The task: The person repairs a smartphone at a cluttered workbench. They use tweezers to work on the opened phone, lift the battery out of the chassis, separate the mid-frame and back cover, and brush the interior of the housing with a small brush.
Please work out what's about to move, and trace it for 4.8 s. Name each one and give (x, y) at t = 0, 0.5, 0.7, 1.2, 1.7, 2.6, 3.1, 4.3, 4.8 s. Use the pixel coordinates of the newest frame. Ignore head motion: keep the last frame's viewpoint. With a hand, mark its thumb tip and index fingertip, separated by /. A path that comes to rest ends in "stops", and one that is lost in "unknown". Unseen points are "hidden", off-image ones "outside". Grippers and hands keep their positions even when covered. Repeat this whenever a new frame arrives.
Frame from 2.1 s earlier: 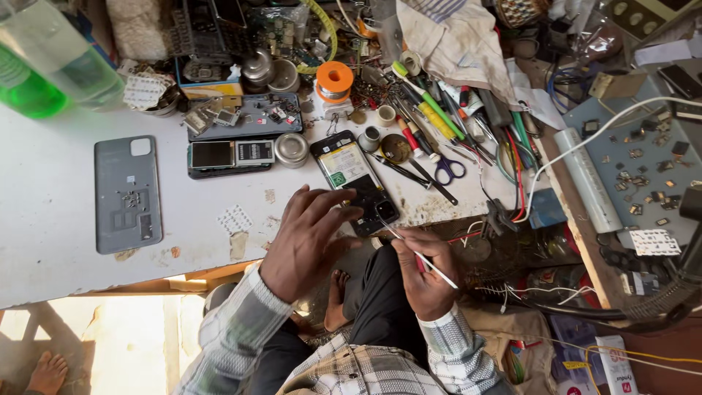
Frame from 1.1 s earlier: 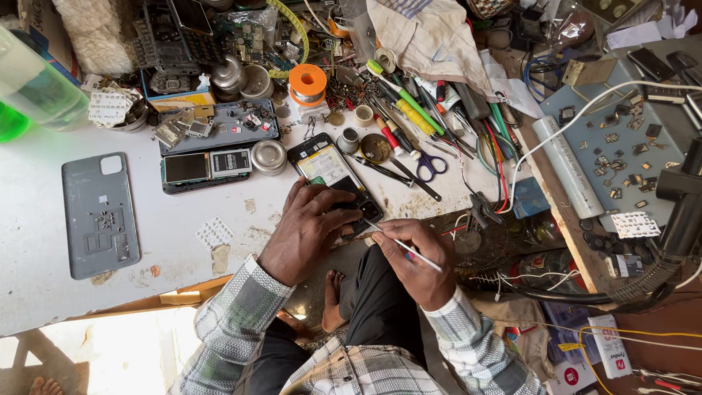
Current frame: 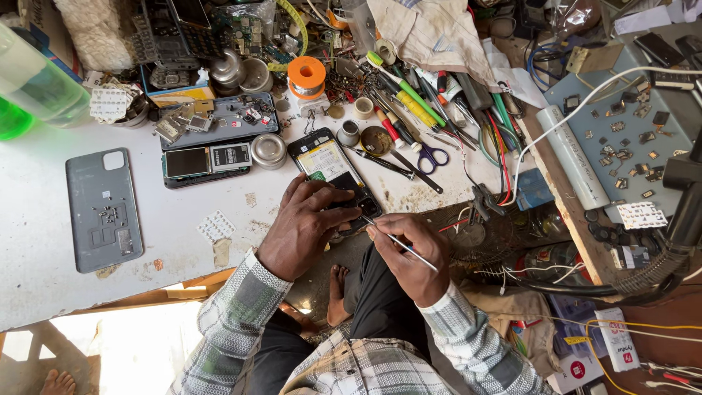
silver metal tweezers: (401, 244) (399, 246) (397, 245) (394, 253) (397, 254) (404, 248) (421, 252) (424, 249) (428, 261)
left hand: (342, 230)/(358, 211) (339, 228)/(354, 205) (336, 229)/(352, 203) (340, 229)/(356, 207) (336, 231)/(359, 214) (345, 228)/(362, 208) (364, 215)/(361, 207) (99, 203)/(87, 200) (178, 231)/(152, 235)
right hand: (378, 235)/(388, 230) (373, 235)/(384, 232) (371, 234)/(381, 230) (367, 236)/(381, 233) (369, 235)/(378, 231) (381, 233)/(385, 231) (396, 234)/(405, 233) (400, 230)/(410, 234) (404, 244)/(415, 241)

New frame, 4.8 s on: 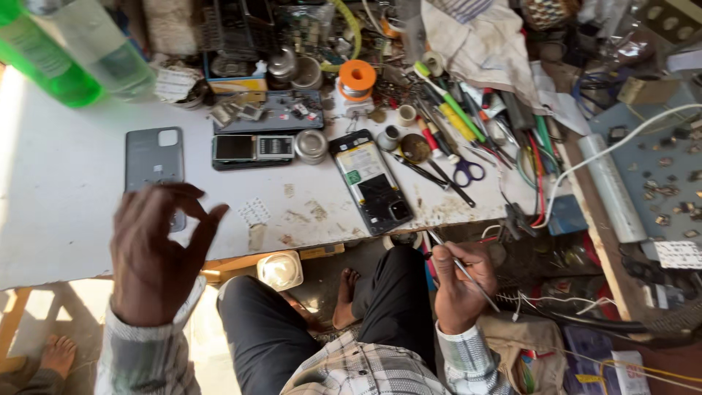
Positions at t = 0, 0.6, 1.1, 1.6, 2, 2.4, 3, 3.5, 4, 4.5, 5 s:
opened black smartphone: (371, 182) (371, 182) (367, 185) (366, 187) (362, 191) (354, 200) (348, 207) (348, 210) (349, 211) (342, 233) (352, 210)
silver metal tweezers: (465, 272) (440, 281) (442, 274) (433, 272) (500, 225) (487, 199) (461, 196) (458, 209) stops
small square black camera lens cover: (399, 210) (399, 210) (391, 216) (392, 216) (386, 221) (374, 230) (368, 234) hidden hidden hidden hidden
left hand: (226, 215)/(203, 216) (370, 260)/(371, 232) (364, 249)/(366, 233) (366, 250)/(362, 236) (352, 255)/(359, 240) (336, 260)/(345, 246) (339, 262)/(346, 246) (343, 273)/(338, 252) (356, 294)/(317, 253) (342, 275)/(305, 241) (301, 220)/(253, 171)
right hand: (439, 253)/(451, 251) (413, 265)/(423, 265) (411, 261)/(424, 256) (399, 260)/(411, 254) (458, 234)/(471, 222) (480, 210)/(494, 196) (465, 209)/(474, 198) (356, 268)/(353, 229) (369, 257)/(358, 239) (355, 295)/(358, 268) (390, 229)/(390, 200)

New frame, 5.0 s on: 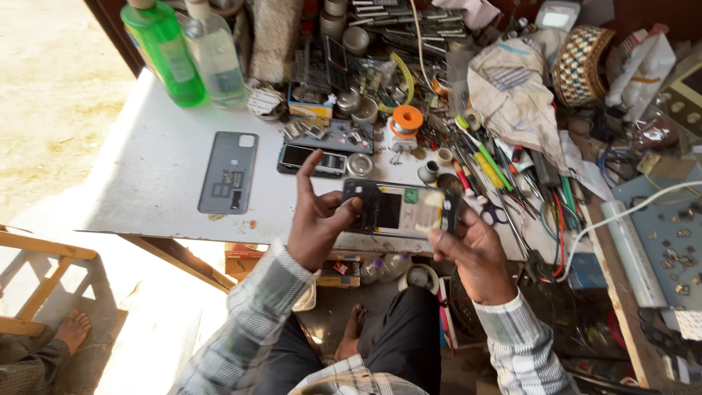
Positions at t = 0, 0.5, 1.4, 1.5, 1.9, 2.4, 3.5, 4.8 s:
opened black smartphone: (400, 210) (401, 199) (402, 191) (401, 191) (398, 192) (393, 187) (362, 192) (377, 209)
silver metal tweezers: (516, 228) (516, 228) (516, 228) (516, 228) (516, 228) (516, 228) (516, 228) (500, 212)
small square black camera lens cover: hidden hidden (361, 175) (360, 175) (359, 175) (358, 168) (324, 170) (357, 173)
left hand: (356, 204)/(319, 155) (371, 191)/(339, 140) (337, 163)/(366, 149) (338, 162)/(367, 150) (337, 161)/(367, 148) (327, 150)/(365, 152) (353, 194)/(360, 155) (370, 201)/(363, 166)
right hand: (435, 232)/(437, 207) (422, 234)/(421, 222) (419, 230)/(423, 221) (419, 231)/(423, 222) (418, 233)/(420, 223) (420, 227)/(420, 221) (375, 250)/(421, 193) (505, 228)/(520, 209)

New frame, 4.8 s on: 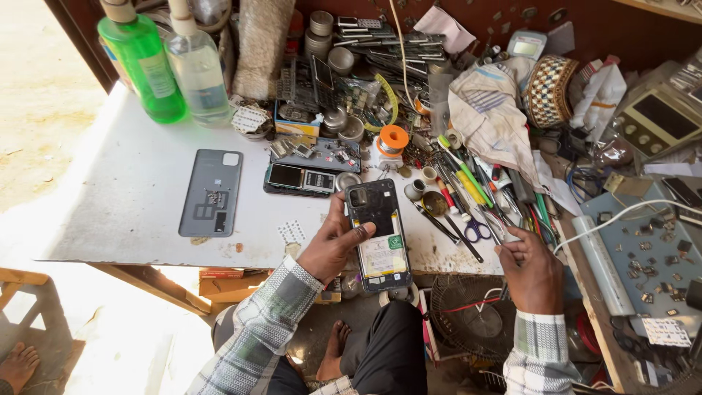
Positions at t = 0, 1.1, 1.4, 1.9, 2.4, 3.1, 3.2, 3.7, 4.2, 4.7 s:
opened black smartphone: (378, 235) (367, 249) (364, 251) (363, 256) (365, 257) (364, 256) (365, 256) (367, 257) (367, 256) (374, 256)
silver metal tweezers: (495, 234) (421, 213) (415, 218) (425, 223) (417, 225) (425, 222) (432, 222) (433, 221) (429, 217) (468, 201)
small square black camera lens cover: (358, 197) (370, 203) (369, 204) (370, 209) (373, 210) (372, 209) (373, 210) (377, 211) stops
left hand: (373, 227)/(362, 190) (373, 229)/(364, 176) (370, 228)/(365, 180) (372, 228)/(371, 185) (375, 231)/(373, 187) (374, 229)/(375, 185) (375, 230)/(375, 185) (378, 232)/(376, 187) (379, 230)/(376, 186) (384, 234)/(382, 193)
right hand: (499, 249)/(513, 230) (401, 214)/(412, 205) (397, 218)/(407, 211) (403, 222)/(415, 212) (401, 224)/(410, 215) (409, 220)/(423, 213) (416, 221)/(430, 213) (414, 221)/(428, 212) (413, 218)/(427, 210) (449, 203)/(435, 201)

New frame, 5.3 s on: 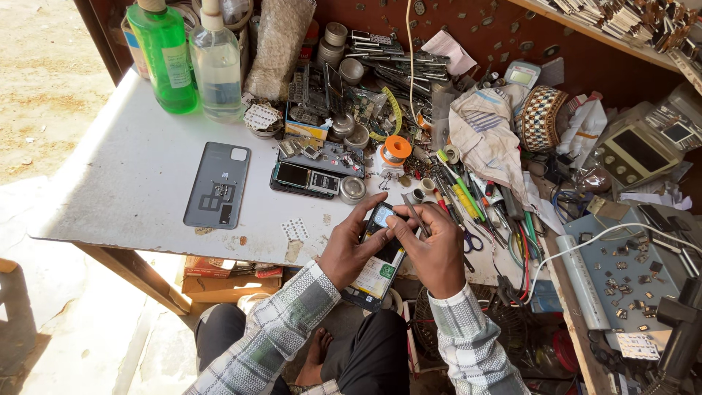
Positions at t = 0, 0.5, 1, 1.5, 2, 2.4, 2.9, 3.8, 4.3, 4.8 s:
opened black smartphone: (378, 257) (380, 257) (379, 251) (366, 266) (349, 276) (361, 247) (361, 250) (371, 244) (366, 233) (360, 229)
silver metal tweezers: (417, 217) (440, 195) (443, 172) (247, 138) (214, 141) (285, 103) (422, 251) (419, 259) stops
small square black camera lens cover: (384, 217) (394, 205) (391, 184) (237, 164) (219, 159) (218, 174) stops
left hand: (391, 235)/(386, 195) (393, 233)/(384, 191) (390, 229)/(376, 194) (384, 219)/(378, 194) (376, 225)/(383, 201) (372, 222)/(363, 200) (366, 229)/(359, 206) (367, 243)/(364, 205) (361, 231)/(358, 206) (356, 228)/(346, 199)
right hand: (391, 220)/(399, 210) (413, 206)/(410, 208) (411, 185)/(407, 183) (235, 162)/(239, 160) (216, 159)/(217, 153) (274, 123)/(279, 110) (395, 255)/(401, 238) (388, 264)/(393, 249) (415, 262)/(408, 242) (408, 275)/(410, 249)

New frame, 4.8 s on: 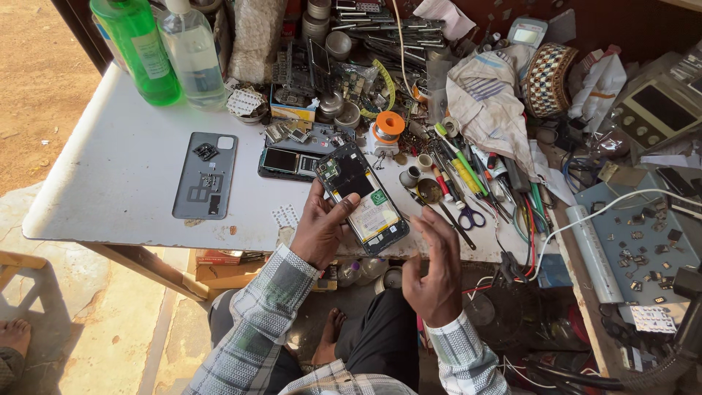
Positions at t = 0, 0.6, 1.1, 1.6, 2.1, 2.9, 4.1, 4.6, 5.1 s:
opened black smartphone: (362, 199) (356, 200) (333, 188) (345, 185) (362, 209) (310, 211) (340, 214) (318, 231) (278, 239)
thin metal ejector pin: hidden hidden hidden hidden hidden hidden hidden (433, 243) (294, 200)
left hand: (356, 197)/(344, 165) (334, 189)/(340, 165) (331, 182)/(302, 139) (350, 192)/(315, 148) (347, 200)/(344, 158) (304, 203)/(308, 185) (339, 204)/(340, 180) (317, 218)/(321, 177) (272, 225)/(269, 191)
right hand: (418, 247)/(420, 217) (366, 255)/(376, 229) (354, 250)/(357, 215) (373, 226)/(375, 205) (392, 242)/(372, 234) (417, 315)/(401, 302) unknown

